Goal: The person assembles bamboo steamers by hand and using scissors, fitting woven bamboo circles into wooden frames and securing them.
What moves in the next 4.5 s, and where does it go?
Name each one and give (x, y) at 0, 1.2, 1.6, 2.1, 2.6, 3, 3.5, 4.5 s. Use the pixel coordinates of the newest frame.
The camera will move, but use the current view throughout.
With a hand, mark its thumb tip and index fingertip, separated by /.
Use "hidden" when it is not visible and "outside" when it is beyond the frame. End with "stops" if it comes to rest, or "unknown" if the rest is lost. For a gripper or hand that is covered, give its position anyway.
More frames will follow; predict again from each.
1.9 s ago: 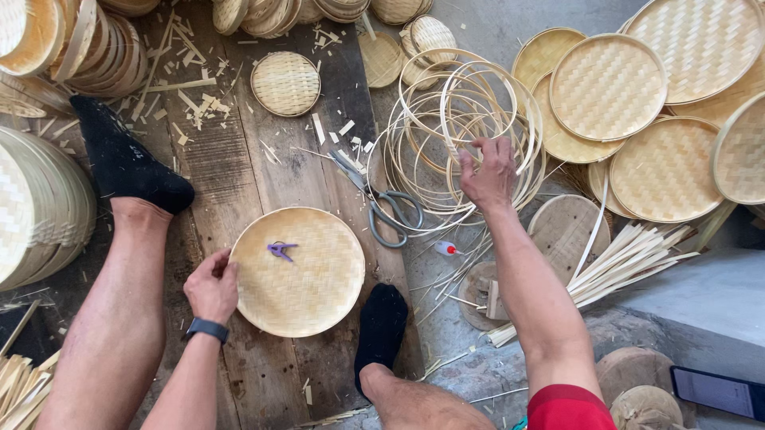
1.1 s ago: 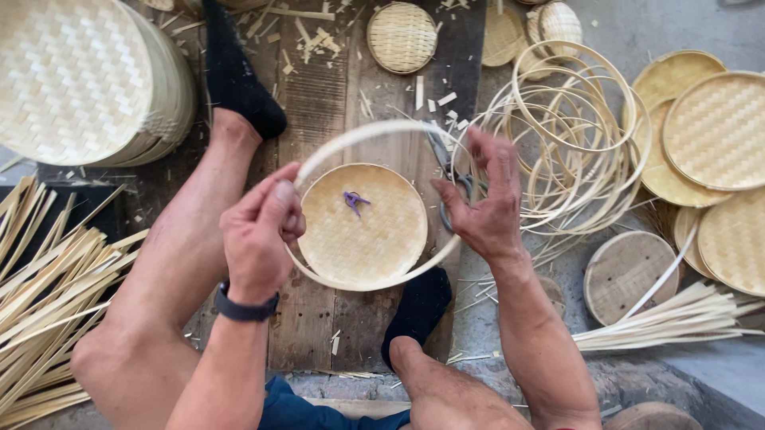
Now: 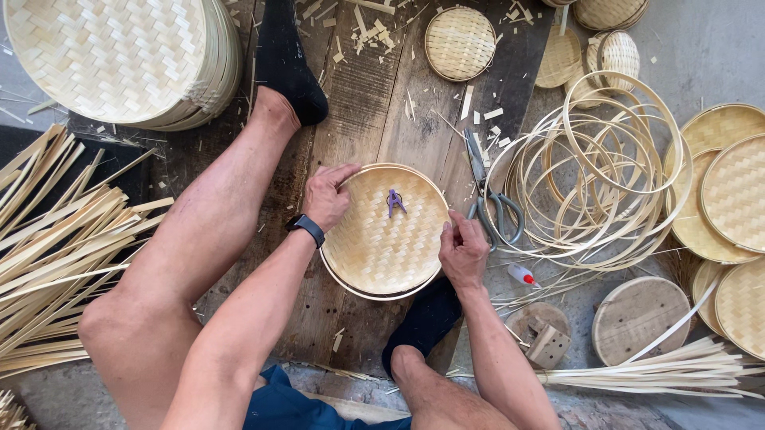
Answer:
round woven bamboo tray: (382, 231) (382, 227) (388, 224) (392, 224) (386, 215) (391, 220) (388, 217) (392, 199)
bamboo rim hoop: (384, 232) (382, 228) (388, 225) (392, 225) (386, 217) (391, 221) (388, 217) (392, 199)
purple clip: (394, 202) (394, 202) (405, 202) (417, 162) (352, 144) stops
left hand: (343, 187)/(358, 166) (358, 172)/(364, 163) (379, 162)/(383, 159) (383, 163)/(389, 158) (378, 162)/(379, 143) (344, 280)/(345, 263) (350, 272)/(346, 261) (354, 258)/(347, 249)
right hand: (446, 226)/(450, 212) (441, 231)/(447, 221) (396, 219)/(422, 200) (431, 171)/(423, 163) (406, 226)/(414, 206) (388, 292)/(390, 281) (400, 286)/(396, 281) (423, 262)/(421, 261)

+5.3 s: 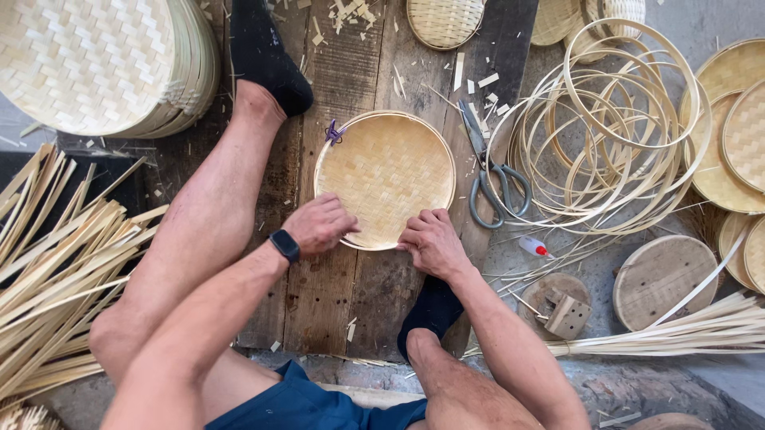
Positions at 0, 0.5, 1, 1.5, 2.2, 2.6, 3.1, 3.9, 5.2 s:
round woven bamboo tray: (385, 180) (387, 174) (388, 173) (387, 174) (390, 196) (386, 192) (388, 187) (383, 189) (391, 184)
bamboo rim hoop: (385, 180) (387, 174) (388, 173) (387, 174) (390, 196) (386, 192) (388, 187) (383, 189) (391, 184)
left hand: (355, 232)/(351, 226) (354, 236)/(349, 227) (352, 234)/(352, 227) (355, 234)/(349, 227) (358, 261)/(345, 245) (361, 260)/(346, 244) (366, 255)/(351, 241) (366, 256)/(349, 245) (371, 251)/(354, 240)
right hand: (400, 248)/(403, 245) (396, 252)/(397, 241) (396, 244)/(398, 240) (395, 242)/(400, 240) (414, 265)/(413, 261) (473, 206)/(481, 192) (445, 153)/(453, 156) (341, 145)/(357, 132) (460, 169)/(472, 171)

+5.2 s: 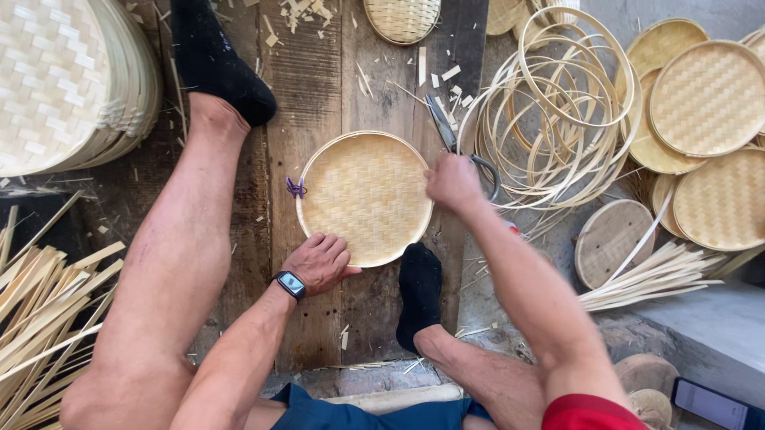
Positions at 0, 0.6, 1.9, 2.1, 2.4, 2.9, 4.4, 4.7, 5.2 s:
purple clip: (295, 188) (286, 194) (311, 188) stops
left hand: (357, 269)/(337, 261) (350, 273)/(332, 260) (331, 262)/(330, 256) (334, 258)/(330, 252) (330, 259)/(329, 251) (331, 256)/(330, 246) (335, 253)/(336, 247) (328, 250)/(332, 247) (315, 245)/(323, 233)
right hand: (428, 172)/(438, 172) (294, 176)/(276, 179) (352, 272)/(354, 270) (350, 269)/(352, 266) (359, 269)/(360, 266) (359, 263)/(362, 258) (343, 260)/(345, 259) (343, 261)/(343, 259) (342, 269)/(355, 259)

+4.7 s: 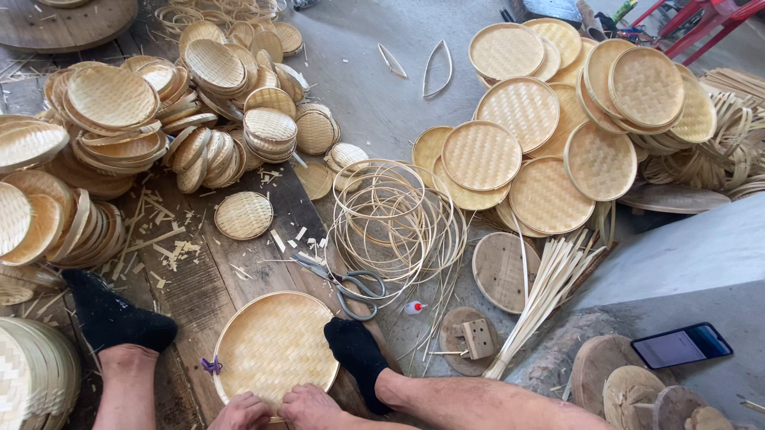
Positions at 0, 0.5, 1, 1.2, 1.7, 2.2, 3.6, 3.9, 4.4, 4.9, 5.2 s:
round woven bamboo tray: (276, 354) (274, 356) (278, 349) (285, 350) (285, 346) (290, 346) (251, 366) (249, 378) (254, 381) (265, 381) (268, 372)
bamboo rim hoop: (276, 354) (274, 356) (278, 349) (285, 350) (285, 346) (290, 346) (251, 366) (249, 378) (254, 381) (265, 381) (268, 372)
left hand: (271, 418)/(273, 412) (261, 422)/(266, 406) (245, 398)/(235, 412) (251, 403)/(241, 416) (237, 384)/(231, 401) (240, 382)/(233, 399) outside/(261, 427) (248, 413)/(236, 400) outside (312, 423)/(304, 425) outside/(282, 426)
right hand: (289, 421)/(290, 419) (282, 425)/(292, 408) (260, 420)/(285, 410) (266, 423)/(289, 414) (280, 423)/(302, 410) (294, 385)/(302, 378) outside/(288, 419) (264, 410)/(273, 391) (319, 400)/(321, 373) (320, 386)/(340, 385) (325, 376)/(338, 380)

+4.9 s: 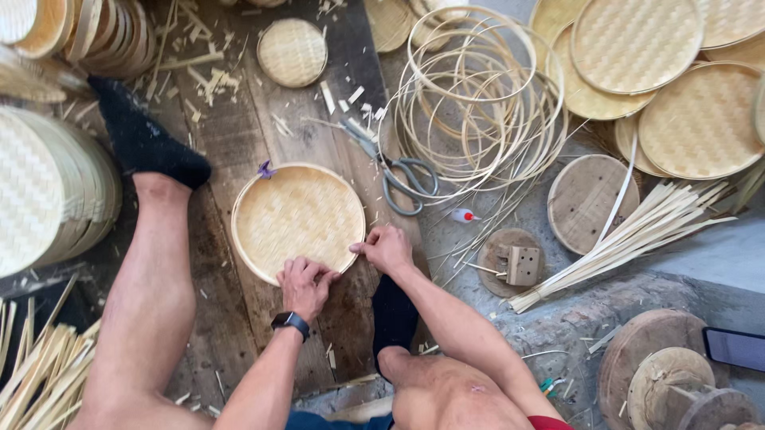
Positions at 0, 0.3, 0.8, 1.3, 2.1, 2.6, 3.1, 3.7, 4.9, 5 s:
round woven bamboo tray: (298, 225) (296, 221) (287, 213) (275, 227) (287, 222) (299, 221) (293, 219) (263, 271) outside outside
bamboo rim hoop: (298, 225) (296, 221) (287, 213) (275, 227) (287, 222) (299, 221) (293, 219) (263, 271) outside outside
purple clip: (265, 171) (265, 171) (265, 171) (348, 205) hidden hidden hidden hidden (613, 226) (526, 224)
left hand: (337, 274)/(329, 273) (308, 277)/(308, 268) (332, 270)/(326, 270) (322, 284)/(333, 271) (326, 282)/(324, 278) (331, 280)/(326, 278) (337, 278)/(331, 276) (314, 228)/(301, 203) (120, 187)/(88, 173) (135, 176)/(108, 162)
right hand: (350, 245)/(369, 248) (357, 237)/(369, 244) (354, 239)/(366, 244) (344, 222)/(354, 200) (365, 242)/(382, 249) (362, 251)/(381, 249) (359, 241)/(377, 243) (376, 229)/(382, 217) (641, 185)/(607, 173) (530, 195)/(516, 197)

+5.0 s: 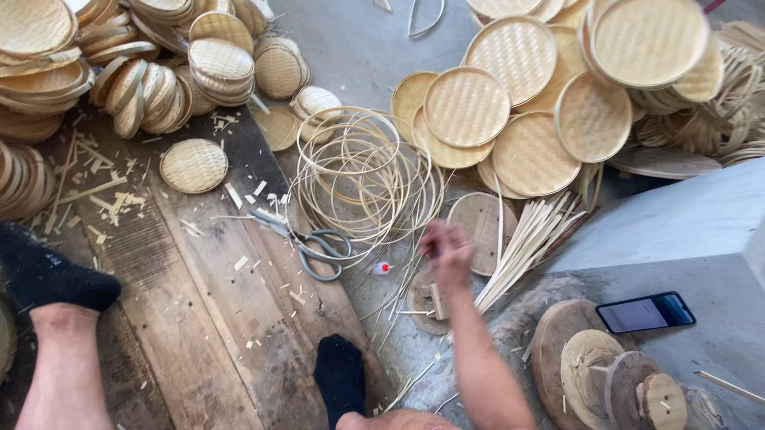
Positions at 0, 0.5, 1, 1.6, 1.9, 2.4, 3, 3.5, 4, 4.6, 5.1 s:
round woven bamboo tray: hidden hidden hidden (251, 316) (264, 309) (264, 309) (264, 309) (268, 312) (263, 312) (268, 305) (268, 305)
bamboo rim hoop: (348, 141) (348, 141) (348, 141) (367, 136) (297, 170) (254, 315) (263, 309) (263, 309) (255, 307) (259, 295) (262, 232)
left hand: (69, 296)/(37, 289) (97, 267)/(66, 256) (112, 256)/(73, 236) (209, 365)/(195, 348) (260, 329)/(222, 310) (203, 304)/(203, 291) (225, 268)/(226, 285) (229, 272)/(225, 273) (220, 290)/(218, 280) (231, 266)/(232, 260) (196, 232)/(190, 228)
right hand: (438, 228)/(429, 231) (324, 362)/(327, 364) (342, 335)/(341, 337) (376, 172)/(376, 169) (314, 257)/(316, 256) (315, 258)/(316, 247) (314, 267)/(315, 261) (310, 266)/(308, 258) (306, 269)/(304, 261) (325, 251)/(320, 250) (440, 219)/(436, 216)

